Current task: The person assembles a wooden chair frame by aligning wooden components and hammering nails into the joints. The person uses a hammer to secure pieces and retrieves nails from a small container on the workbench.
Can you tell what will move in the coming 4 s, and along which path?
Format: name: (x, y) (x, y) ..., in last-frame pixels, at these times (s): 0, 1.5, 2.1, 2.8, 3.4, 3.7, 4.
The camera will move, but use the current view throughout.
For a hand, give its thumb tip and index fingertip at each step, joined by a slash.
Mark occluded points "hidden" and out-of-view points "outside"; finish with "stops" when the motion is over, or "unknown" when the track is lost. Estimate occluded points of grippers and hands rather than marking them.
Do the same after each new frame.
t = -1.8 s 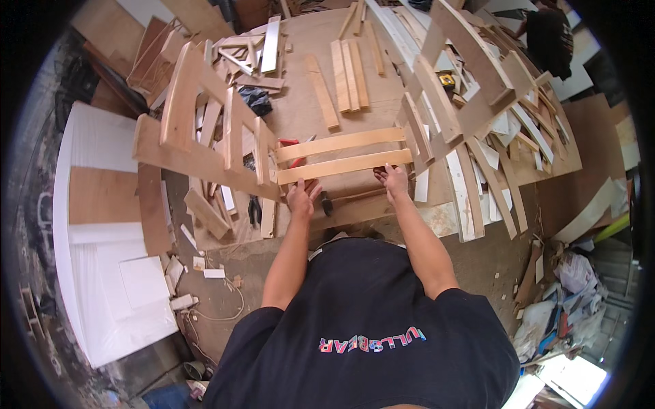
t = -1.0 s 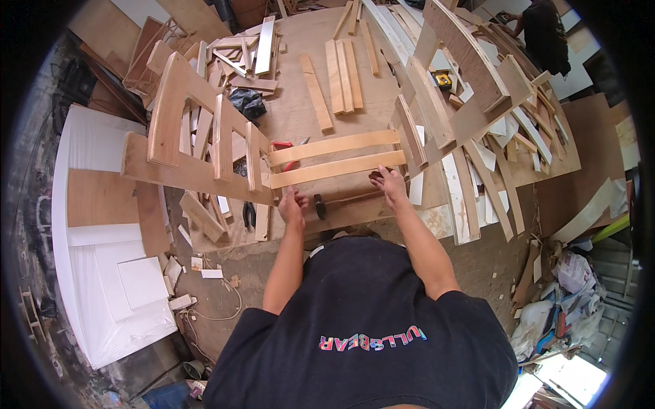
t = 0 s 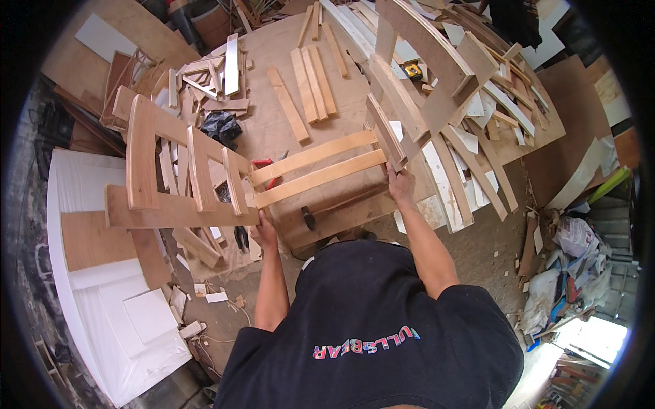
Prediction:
light wooden slat: (321, 177) (324, 173) (320, 176) (323, 173) (318, 176) (323, 191) (335, 207)
hammer with wooden handle: (334, 207) (334, 207) (334, 207) (334, 207) (338, 207) (350, 218) (406, 232)
left hand: (263, 211)/(256, 209) (262, 206)/(258, 198) (261, 206)/(258, 198) (264, 214)/(258, 210) (287, 190)/(291, 186) (292, 205)/(294, 201) (304, 223)/(308, 220)
right hand: (388, 163)/(391, 165) (385, 162)/(389, 156) (384, 160)/(388, 157) (395, 170)/(402, 166) (366, 209)/(366, 197) (379, 224)/(382, 213) (427, 243)/(430, 236)

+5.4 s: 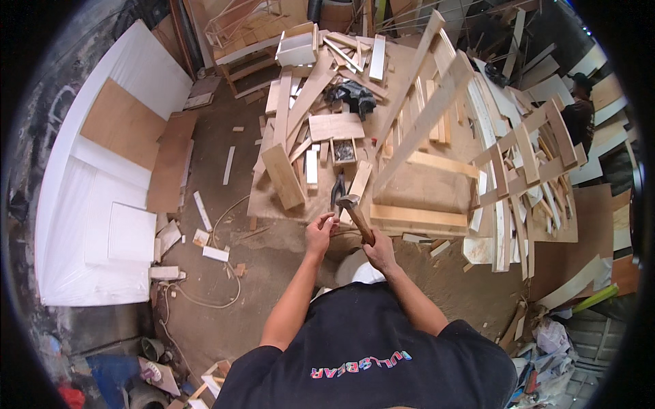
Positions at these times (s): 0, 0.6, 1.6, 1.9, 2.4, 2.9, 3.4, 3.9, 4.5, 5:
hammer with wooden handle: (357, 218) (361, 184) (355, 185) (356, 181) (352, 176) (355, 178) (352, 181) (352, 182) (355, 184) (359, 187)
left hand: (332, 217)/(335, 212) (339, 173)/(342, 167) (331, 173)/(332, 167) (324, 166)/(325, 159) (322, 167)/(325, 159) (322, 163)/(325, 158) (319, 173)/(321, 160) (322, 170)/(325, 160) (328, 165)/(326, 162) (325, 160)/(323, 159)
right hand: (366, 243)/(366, 232) (357, 207)/(358, 202) (342, 201)/(348, 207) (343, 198)/(349, 203) (342, 192)/(348, 196) (344, 196)/(351, 200) (341, 198)/(347, 201) (342, 200)/(348, 204) (345, 202)/(351, 206) (350, 205)/(355, 209)

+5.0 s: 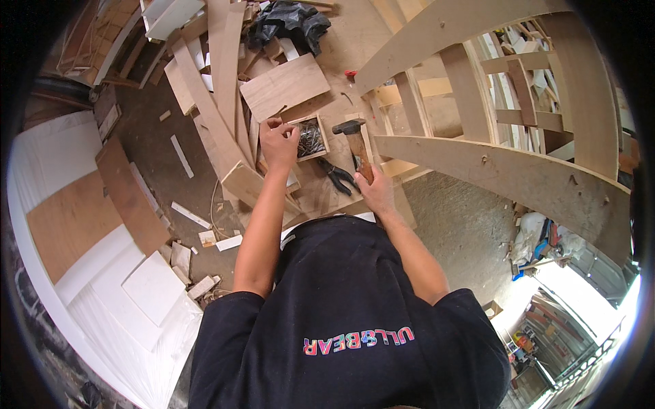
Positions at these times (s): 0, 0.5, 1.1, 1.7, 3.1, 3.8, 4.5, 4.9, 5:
small metal nails: (288, 130) (288, 132) (288, 129) hidden hidden hidden (301, 144) (301, 138) (303, 144)
left hand: (296, 129)/(292, 129) (292, 132)/(287, 134) (292, 131)/(287, 132) (297, 124)/(292, 116) (304, 128)/(305, 122) (311, 141)/(304, 134) (306, 147)/(301, 144) stops

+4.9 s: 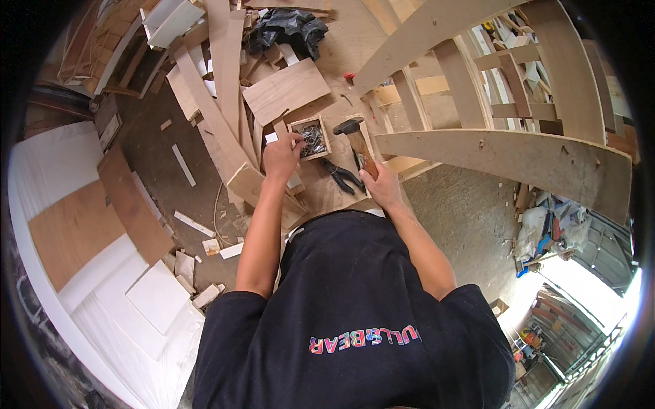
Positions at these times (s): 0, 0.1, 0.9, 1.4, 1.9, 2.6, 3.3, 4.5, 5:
left hand: (305, 144)/(299, 141) (306, 149)/(302, 144) (310, 144)/(308, 139) (303, 137)/(300, 137) (302, 136)/(303, 138) (305, 148)/(299, 143) (313, 155)/(307, 143) (317, 168)/(301, 150) (302, 157)/(300, 151)

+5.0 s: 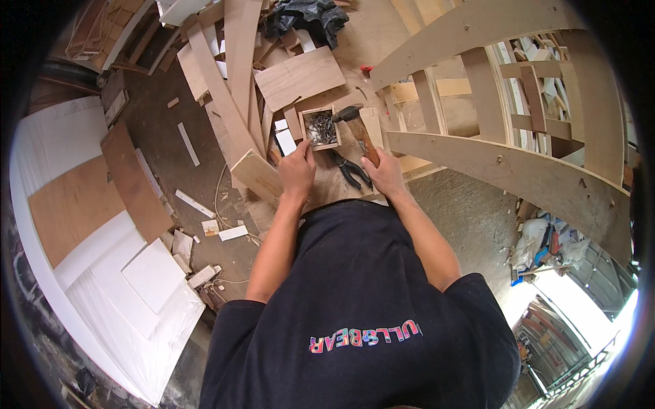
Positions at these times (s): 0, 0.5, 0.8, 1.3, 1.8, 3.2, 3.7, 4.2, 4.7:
left hand: (311, 147)/(309, 141) (315, 139)/(313, 139) (309, 131)/(310, 132) (310, 134)/(307, 131) (323, 135)/(314, 128) (327, 136)/(322, 120) (321, 135)/(321, 127) stops

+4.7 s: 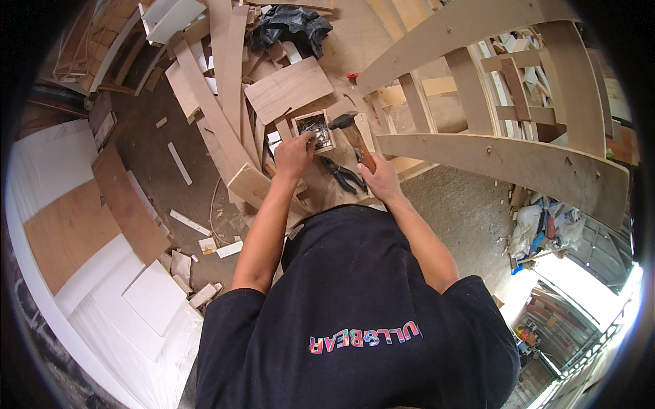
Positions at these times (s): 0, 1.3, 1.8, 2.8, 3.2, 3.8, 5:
light wooden slat: (405, 164) (405, 164) (405, 164) (405, 164) (405, 164) (454, 147) (458, 148)
hammer with wooden handle: (355, 141) (366, 168) (379, 191) (455, 127) (440, 109) (449, 124) (453, 165)
small metal nails: (313, 137) (312, 150) hidden hidden hidden hidden (440, 185)
left hand: (315, 141)/(313, 135) (312, 148)/(310, 150) (349, 198)/(351, 197) (401, 148)/(405, 145) (398, 132)/(393, 124) (387, 157)/(379, 150) (440, 189)/(434, 182)
right hand: (360, 165)/(366, 158) (367, 194)/(374, 191) (370, 220)/(378, 207) (444, 148)/(447, 148) (431, 128)/(438, 128) (449, 140)/(452, 134) (449, 190)/(451, 181)

